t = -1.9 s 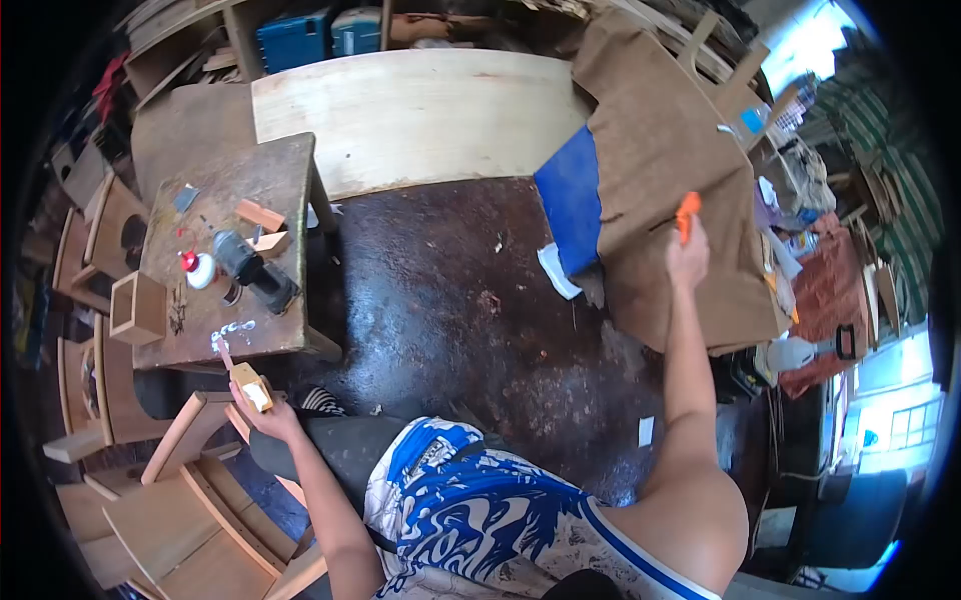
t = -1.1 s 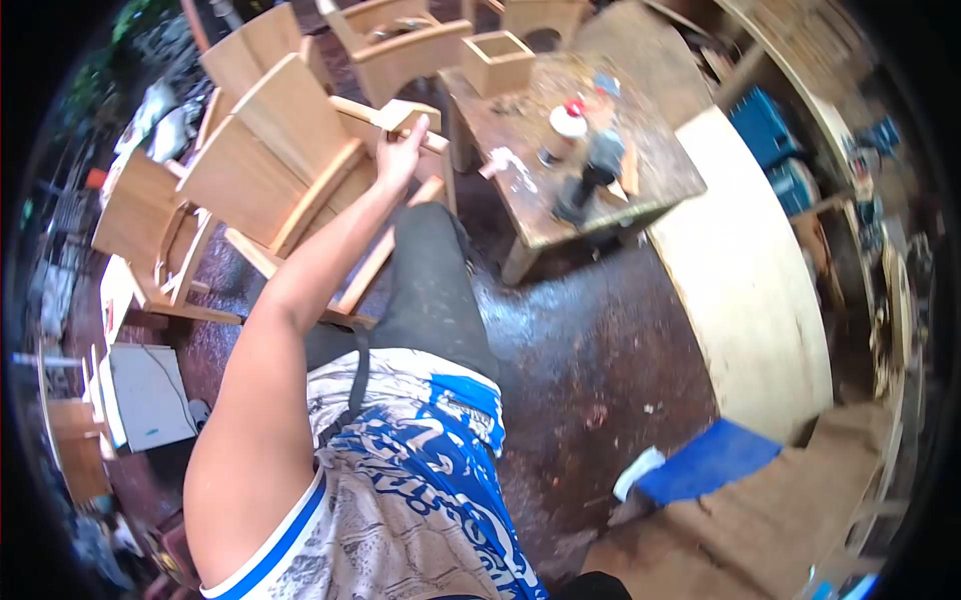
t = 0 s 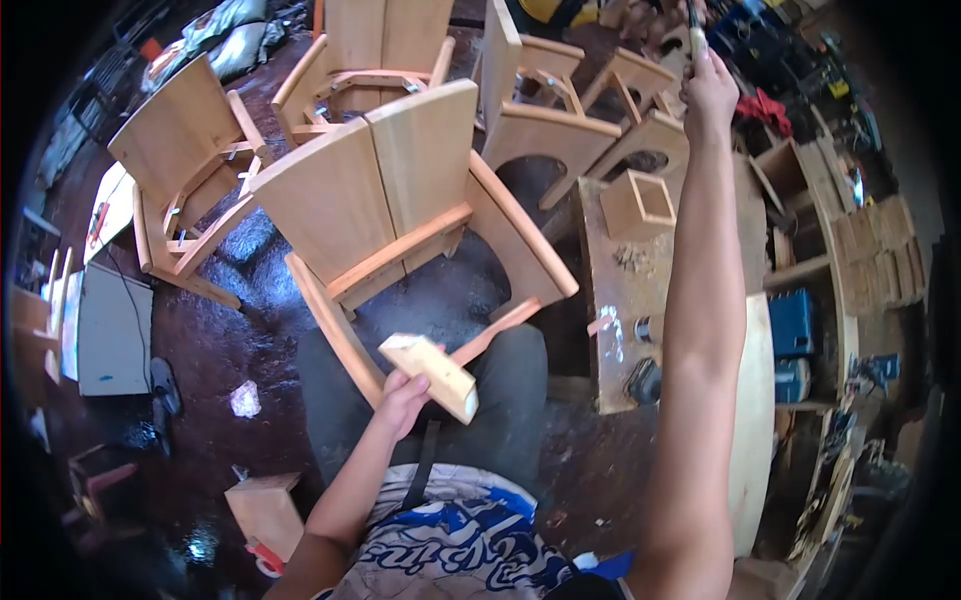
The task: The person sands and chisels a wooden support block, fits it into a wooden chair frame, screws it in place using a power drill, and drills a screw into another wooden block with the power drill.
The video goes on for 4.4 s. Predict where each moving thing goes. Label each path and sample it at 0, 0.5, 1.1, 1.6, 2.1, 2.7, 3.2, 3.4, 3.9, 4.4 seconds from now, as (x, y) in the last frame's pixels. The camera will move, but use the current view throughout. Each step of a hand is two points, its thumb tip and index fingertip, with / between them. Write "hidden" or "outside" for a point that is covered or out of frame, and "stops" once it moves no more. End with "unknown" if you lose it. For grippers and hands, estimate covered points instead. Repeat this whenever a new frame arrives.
angled wooden block with metal tab: (431, 374) (575, 386) (590, 392) (596, 393) (596, 393) (599, 415) (602, 410) stops
chisel with wooden handle: (697, 33) (647, 447) (633, 445) (630, 433) (630, 431) (639, 424) (639, 411) (637, 408) (641, 397) (634, 390)
left hand: (427, 376)/(431, 348) (574, 383)/(574, 373) (591, 387)/(584, 383) (574, 379)/(566, 380) (600, 392)/(588, 387) (604, 413)/(592, 411) stops
right hand: (699, 55)/(691, 55) (638, 475)/(638, 458) (628, 469)/(637, 453) (628, 465)/(637, 440) (631, 464)/(640, 438) (651, 455)/(652, 431) (659, 435)/(654, 416) (660, 431)/(654, 411) (666, 410)/(654, 396) (656, 396)/(646, 391)

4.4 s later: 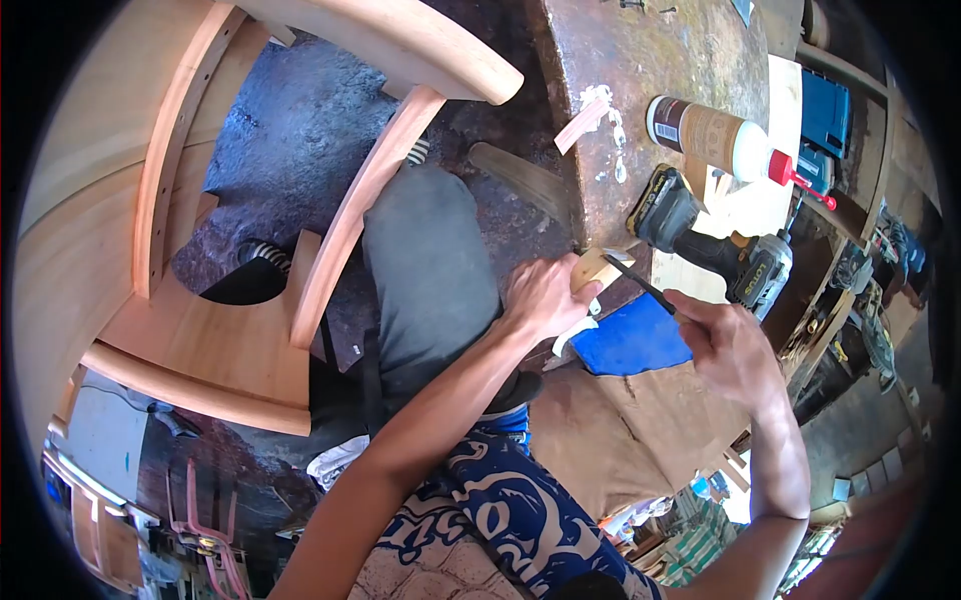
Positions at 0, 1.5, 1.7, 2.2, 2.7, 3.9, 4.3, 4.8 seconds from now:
right hand: (693, 329)/(676, 299) (691, 321)/(669, 293) (683, 307)/(662, 284) (696, 335)/(689, 295) (698, 352)/(687, 313) (707, 330)/(689, 301) (712, 326)/(695, 294) (701, 329)/(682, 301)

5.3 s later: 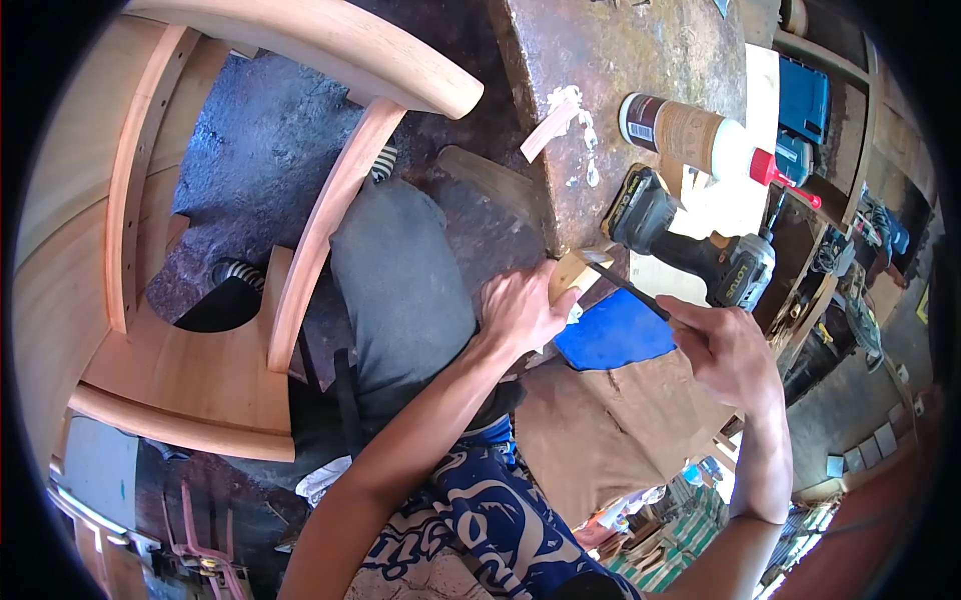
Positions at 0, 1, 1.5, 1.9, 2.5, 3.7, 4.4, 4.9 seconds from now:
angled wooden block with metal tab: (574, 276) (573, 274) (572, 277) (579, 288) (387, 407) (199, 345) (226, 315) (229, 325)
chisel with wooden handle: (644, 298) (628, 286) (633, 303) (853, 310) hidden hidden hidden hidden
left hand: (570, 293)/(548, 273) (571, 290)/(549, 269) (572, 293)/(548, 271) (566, 310)/(555, 274) (387, 432)/(350, 363) (187, 490)/(158, 466) (167, 443)/(147, 433) (166, 436)/(149, 425)
right hand: (686, 333)/(666, 304) (669, 312)/(646, 291) (671, 344)/(655, 305) (812, 337)/(831, 311) (725, 181)/(726, 170) (216, 363)/(197, 331) (227, 322)/(223, 307) (231, 330)/(225, 317)

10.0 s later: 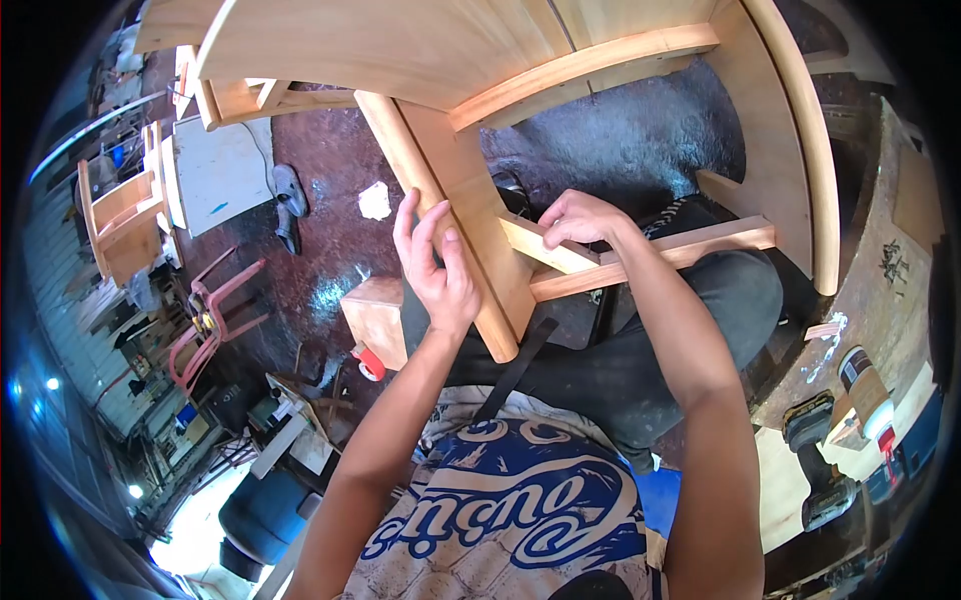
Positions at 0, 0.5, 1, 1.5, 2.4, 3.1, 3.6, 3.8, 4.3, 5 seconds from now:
angled wooden block with metal tab: (547, 246) (547, 246) (567, 256) (569, 258) (566, 260) (553, 249) (545, 245) (545, 240) (551, 252) (556, 261)
cordless power drill: (817, 465) (817, 465) (817, 465) (817, 465) (817, 465) (771, 526) (707, 270) (670, 184) (823, 354) (803, 495)
left hand: (452, 230)/(442, 205) (466, 237)/(466, 215) (542, 275)/(540, 237) (554, 279)/(544, 229) (563, 294)/(553, 238) (569, 287)/(555, 245) (561, 294)/(554, 242) (562, 289)/(553, 242) (572, 302)/(553, 249) (551, 292)/(560, 249)
right hand: (552, 247)/(543, 236) (547, 246)/(543, 232) (559, 245)/(560, 239) (593, 271)/(597, 253) (647, 320)/(667, 284) (784, 509)/(790, 511) (708, 266)/(717, 254) (668, 193)/(678, 186) (796, 288)/(808, 259) (818, 459)/(817, 456)

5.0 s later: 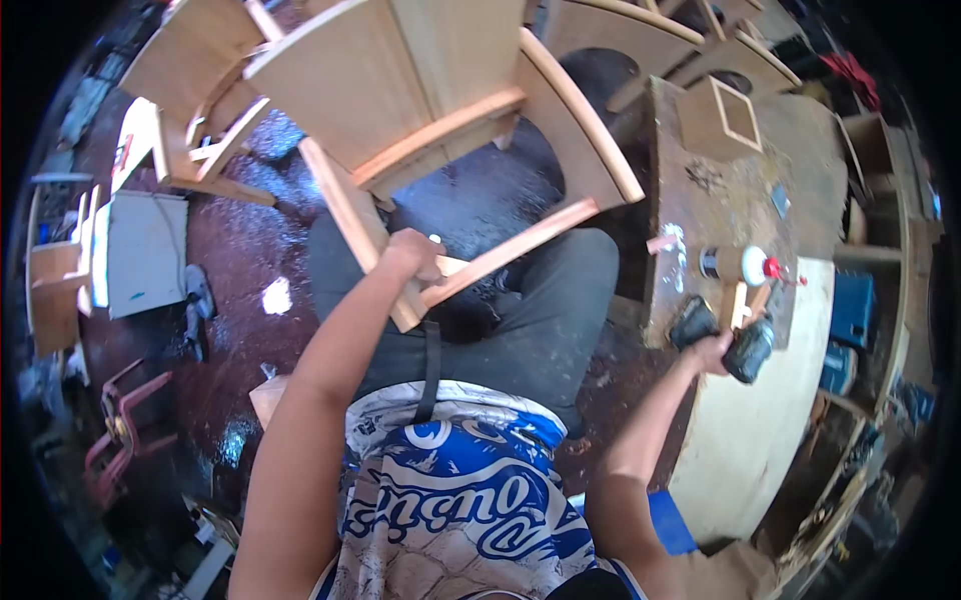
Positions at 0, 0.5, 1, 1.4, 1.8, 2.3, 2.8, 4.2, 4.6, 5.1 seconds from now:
angled wooden block with metal tab: (437, 262) (433, 262) (436, 259) (448, 240) (449, 235) (452, 238) (454, 242) (421, 187) (407, 207) (427, 252)
wooden chair frame: (438, 132) (438, 132) (432, 132) (422, 119) (429, 117) (422, 117) (429, 118) (463, 92) (453, 102) (455, 122)
left hand: (437, 284)/(438, 257) (442, 285)/(438, 256) (436, 279)/(438, 258) (450, 263)/(449, 245) (457, 251)/(452, 232) (464, 255)/(456, 235) (467, 251)/(466, 228) (378, 180)/(354, 136) (366, 203)/(338, 156) (445, 252)/(454, 229)
right hand: (725, 330)/(725, 331) (617, 244)/(642, 233) (551, 94)/(570, 83) (527, 56)/(541, 44) (517, 20)/outside (355, 6)/outside (364, 8)/outside outside (417, 13)/outside (436, 45)/(449, 17)

